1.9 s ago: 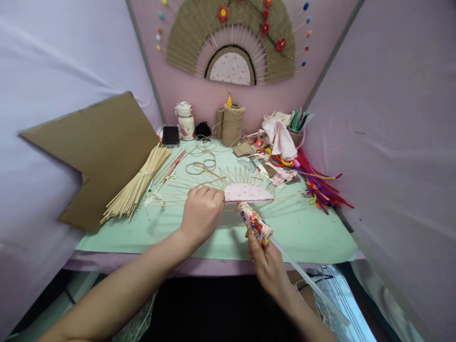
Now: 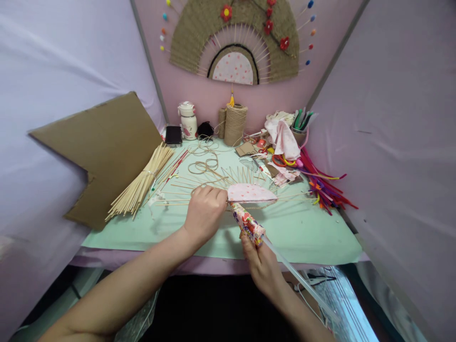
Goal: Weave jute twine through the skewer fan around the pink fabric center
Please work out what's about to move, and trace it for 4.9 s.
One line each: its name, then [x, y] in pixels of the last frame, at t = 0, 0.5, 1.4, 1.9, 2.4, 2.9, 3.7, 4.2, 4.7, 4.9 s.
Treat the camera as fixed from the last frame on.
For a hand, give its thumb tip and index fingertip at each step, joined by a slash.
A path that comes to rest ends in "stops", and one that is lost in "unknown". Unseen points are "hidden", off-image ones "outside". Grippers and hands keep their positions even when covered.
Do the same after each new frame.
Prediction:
skewer fan with pink fabric center: [251, 192] [251, 192] [250, 192] [249, 192] [249, 192] [249, 192] [248, 192] [247, 189] [244, 189] [243, 185]
colorful patterned hot glue gun: [249, 225] [248, 225] [263, 225] [265, 224] [275, 223] [285, 223] [313, 223] [326, 223] [335, 229] [335, 229]
left hand: [225, 200]/[224, 199] [224, 200]/[223, 199] [223, 199]/[222, 200] [223, 200]/[223, 200] [221, 199]/[221, 200] [221, 199]/[221, 200] [220, 200]/[220, 200] [219, 196]/[219, 194] [218, 195]/[218, 191] [215, 191]/[216, 184]
right hand: [244, 235]/[239, 228] [245, 236]/[240, 231] [258, 235]/[250, 228] [261, 233]/[252, 227] unknown

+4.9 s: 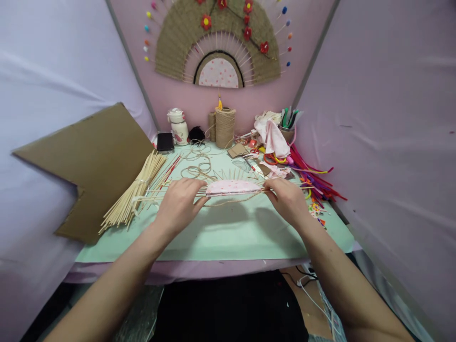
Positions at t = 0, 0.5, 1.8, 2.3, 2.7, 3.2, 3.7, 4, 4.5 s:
skewer fan with pink fabric center: [233, 187] [229, 177] [229, 175] [234, 161] [231, 152] stops
left hand: [206, 195]/[206, 188] [215, 200]/[218, 199] [196, 182]/[200, 180] [199, 159]/[196, 159] [202, 143]/[194, 144] [203, 143]/[200, 143] stops
right hand: [266, 188]/[265, 191] [265, 176]/[265, 178] [265, 175]/[267, 177] [274, 154]/[280, 156] [271, 142]/[275, 142] [263, 143]/[261, 137] [260, 143]/[254, 128] [257, 142]/[250, 129] [256, 134]/[256, 127]

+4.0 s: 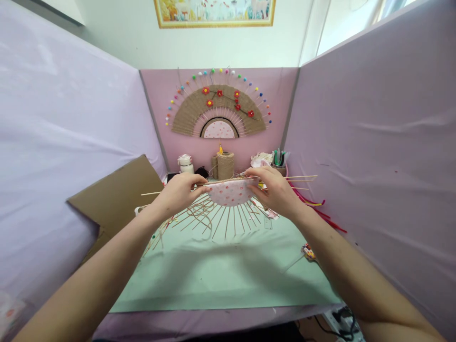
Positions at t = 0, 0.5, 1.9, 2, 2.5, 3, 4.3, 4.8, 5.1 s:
skewer fan with pink fabric center: [231, 193] [230, 193] [224, 195] [223, 195] [223, 196] [227, 195] [231, 200] [231, 190] [226, 201]
left hand: [209, 187]/[207, 187] [210, 187]/[208, 187] [211, 188]/[208, 189] [211, 188]/[208, 189] [212, 188]/[209, 189] [212, 189]/[209, 190] [205, 194]/[209, 190] [206, 189]/[208, 190] [208, 213]/[208, 207]
right hand: [251, 185]/[244, 176] [248, 180]/[248, 175] [222, 196]/[225, 183] [219, 197]/[223, 185] [212, 200]/[215, 186] [228, 182]/[228, 181] [248, 190]/[248, 191] [249, 186]/[249, 187] [242, 203]/[242, 200]

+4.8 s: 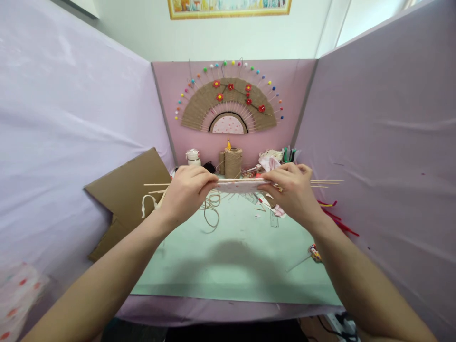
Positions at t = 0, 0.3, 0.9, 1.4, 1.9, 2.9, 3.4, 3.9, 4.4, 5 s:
skewer fan with pink fabric center: [241, 185] [234, 196] [227, 211] [228, 212] [226, 216] [231, 208] [232, 212] [228, 213] [224, 210] [231, 211]
left hand: [216, 183]/[217, 184] [216, 206]/[216, 201] [243, 217]/[238, 211] [225, 213]/[229, 215] [246, 222]/[242, 215] [223, 214]/[223, 210] [226, 219]/[226, 215] [222, 219]/[221, 216] [218, 217]/[218, 213] [222, 216]/[224, 211]
right hand: [259, 182]/[259, 182] [251, 199]/[250, 196] [246, 217]/[242, 214] [247, 218]/[244, 215] [245, 220]/[240, 217] [245, 220]/[254, 203] [246, 218]/[250, 210] [249, 221]/[247, 211] [255, 219]/[253, 213] [248, 215]/[245, 223]

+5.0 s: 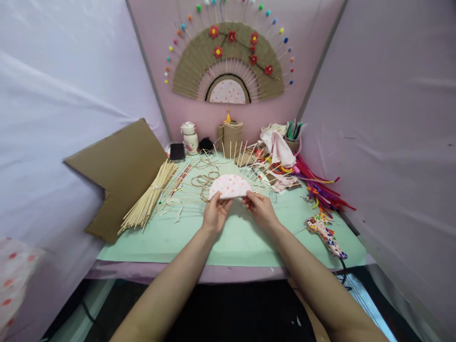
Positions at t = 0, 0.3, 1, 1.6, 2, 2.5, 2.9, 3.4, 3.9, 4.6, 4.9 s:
skewer fan with pink fabric center: [229, 186] [226, 184] [227, 185] [231, 187] [235, 185] [225, 188] [221, 188] [224, 188] [230, 184] [222, 186] [204, 178]
left hand: [220, 191]/[222, 186] [216, 191]/[218, 186] [218, 192]/[220, 187] [229, 193]/[233, 198] [214, 187]/[223, 193] [230, 195]/[229, 193] [223, 194]/[223, 192] [233, 197]/[230, 191] [217, 189]/[219, 189] [217, 191]/[214, 188] [192, 183]/[192, 179]
right hand: [247, 191]/[243, 198] [247, 184]/[240, 194] [239, 187]/[237, 194] [237, 192]/[238, 196] [240, 191]/[241, 195] [232, 198]/[233, 201] [239, 194]/[238, 201] [238, 192]/[237, 197] [244, 189]/[243, 196] [238, 192]/[237, 198] [234, 201]/[235, 195]

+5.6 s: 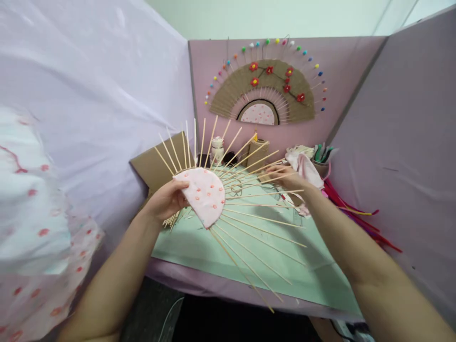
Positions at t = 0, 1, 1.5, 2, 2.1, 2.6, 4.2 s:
skewer fan with pink fabric center: [203, 195] [226, 218] [201, 174] [229, 184] [233, 187] [234, 188] [228, 189]
colorful patterned hot glue gun: [362, 274] [362, 274] [362, 274] [362, 274] [362, 274] [362, 274] [245, 221]
loose strand of jute twine: [239, 181] [260, 144] [272, 135] [258, 196] [256, 199] [239, 198] [236, 181]
left hand: [189, 185]/[197, 173] [220, 204]/[222, 202] [193, 169]/[195, 163] [225, 187]/[220, 185] [230, 190]/[224, 189] [231, 195]/[227, 190] [228, 197]/[227, 187]
right hand: [266, 175]/[267, 174] [293, 113]/[295, 116] [322, 117]/[325, 114] [289, 157]/[297, 157] [263, 179]/[264, 173] [238, 200]/[238, 203] [240, 229]/[238, 228]

